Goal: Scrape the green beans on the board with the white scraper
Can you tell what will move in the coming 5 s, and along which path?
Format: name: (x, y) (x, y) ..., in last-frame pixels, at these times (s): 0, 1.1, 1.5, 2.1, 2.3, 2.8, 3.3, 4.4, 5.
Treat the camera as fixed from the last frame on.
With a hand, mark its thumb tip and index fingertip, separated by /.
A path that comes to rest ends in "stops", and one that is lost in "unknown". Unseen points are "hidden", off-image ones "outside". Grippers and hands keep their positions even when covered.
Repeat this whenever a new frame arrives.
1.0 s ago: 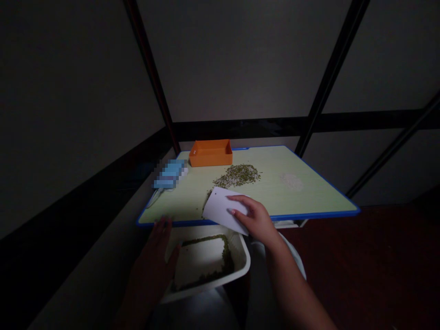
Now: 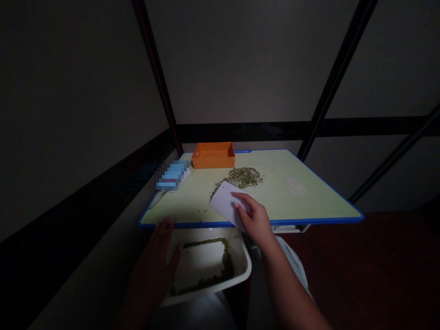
white plastic scraper: (229, 204) (211, 205) (210, 206) (254, 196) (231, 200) (238, 200) (242, 195) (237, 199) (239, 198)
right hand: (235, 204)/(230, 194) (217, 202)/(211, 188) (217, 203)/(211, 188) (261, 193)/(266, 183) (241, 199)/(243, 186) (247, 199)/(250, 184) (250, 195)/(251, 189) (245, 198)/(246, 192) (247, 197)/(249, 190)

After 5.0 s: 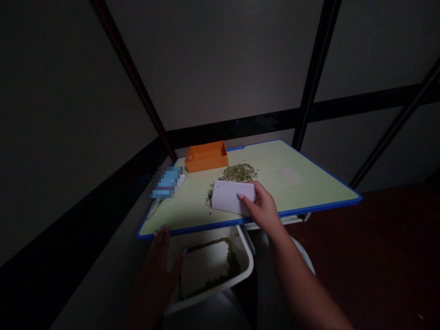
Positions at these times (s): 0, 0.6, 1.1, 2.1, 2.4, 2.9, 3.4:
white plastic scraper: (233, 197) (231, 198) (229, 208) (231, 207) (231, 206) (237, 202) (208, 214)
right hand: (240, 196)/(242, 189) (239, 202)/(237, 183) (240, 206)/(234, 202) (244, 200)/(239, 193) (243, 200)/(238, 194) (250, 198)/(247, 185) (218, 242)/(204, 223)

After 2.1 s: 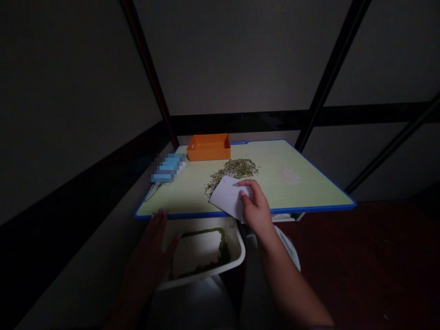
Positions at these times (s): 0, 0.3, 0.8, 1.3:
white plastic scraper: (230, 198) (230, 197) (236, 194) (206, 202)
right hand: (243, 192)/(239, 186) (243, 193)/(238, 186) (250, 191)/(248, 179) (214, 230)/(201, 210)

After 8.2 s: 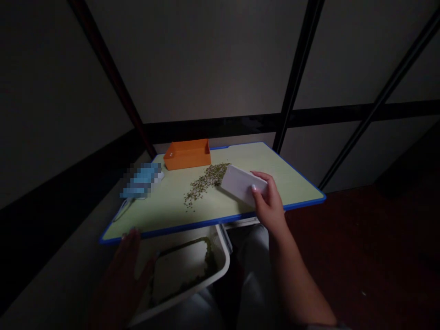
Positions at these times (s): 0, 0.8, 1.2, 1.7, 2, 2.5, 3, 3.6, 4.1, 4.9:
white plastic scraper: (243, 186) (210, 207) (216, 202) (212, 202) (210, 205) (204, 204) (203, 209) (204, 209) (200, 211) (175, 226)
right hand: (254, 187)/(253, 175) (221, 206)/(217, 194) (226, 202)/(223, 191) (223, 202)/(220, 191) (219, 204)/(217, 192) (214, 203)/(210, 194) (212, 204)/(209, 195) (214, 204)/(211, 195) (211, 209)/(205, 201) (179, 249)/(165, 236)

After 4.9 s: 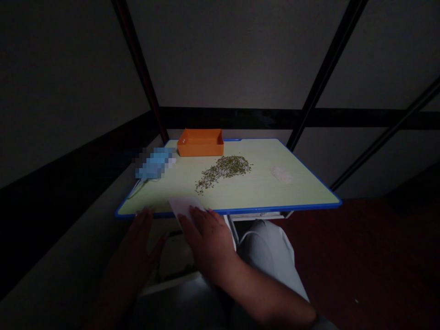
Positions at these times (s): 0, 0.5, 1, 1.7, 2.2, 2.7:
white plastic scraper: (186, 210) (191, 209) (179, 223) (198, 209) (204, 204) (202, 196)
right hand: (189, 232)/(176, 218) (196, 231)/(183, 220) (180, 246)/(170, 237) (199, 228)/(190, 217) (207, 224)/(195, 212) (202, 213)/(193, 201)

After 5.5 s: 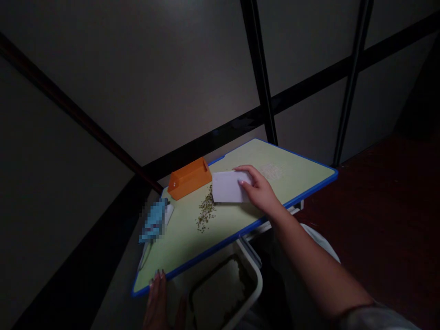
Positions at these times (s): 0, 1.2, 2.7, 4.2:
white plastic scraper: (231, 187) (223, 209) (222, 215) (224, 210)
right hand: (241, 182)/(234, 172) (231, 201)/(224, 193) (228, 205)/(224, 195) (230, 204)/(226, 196)

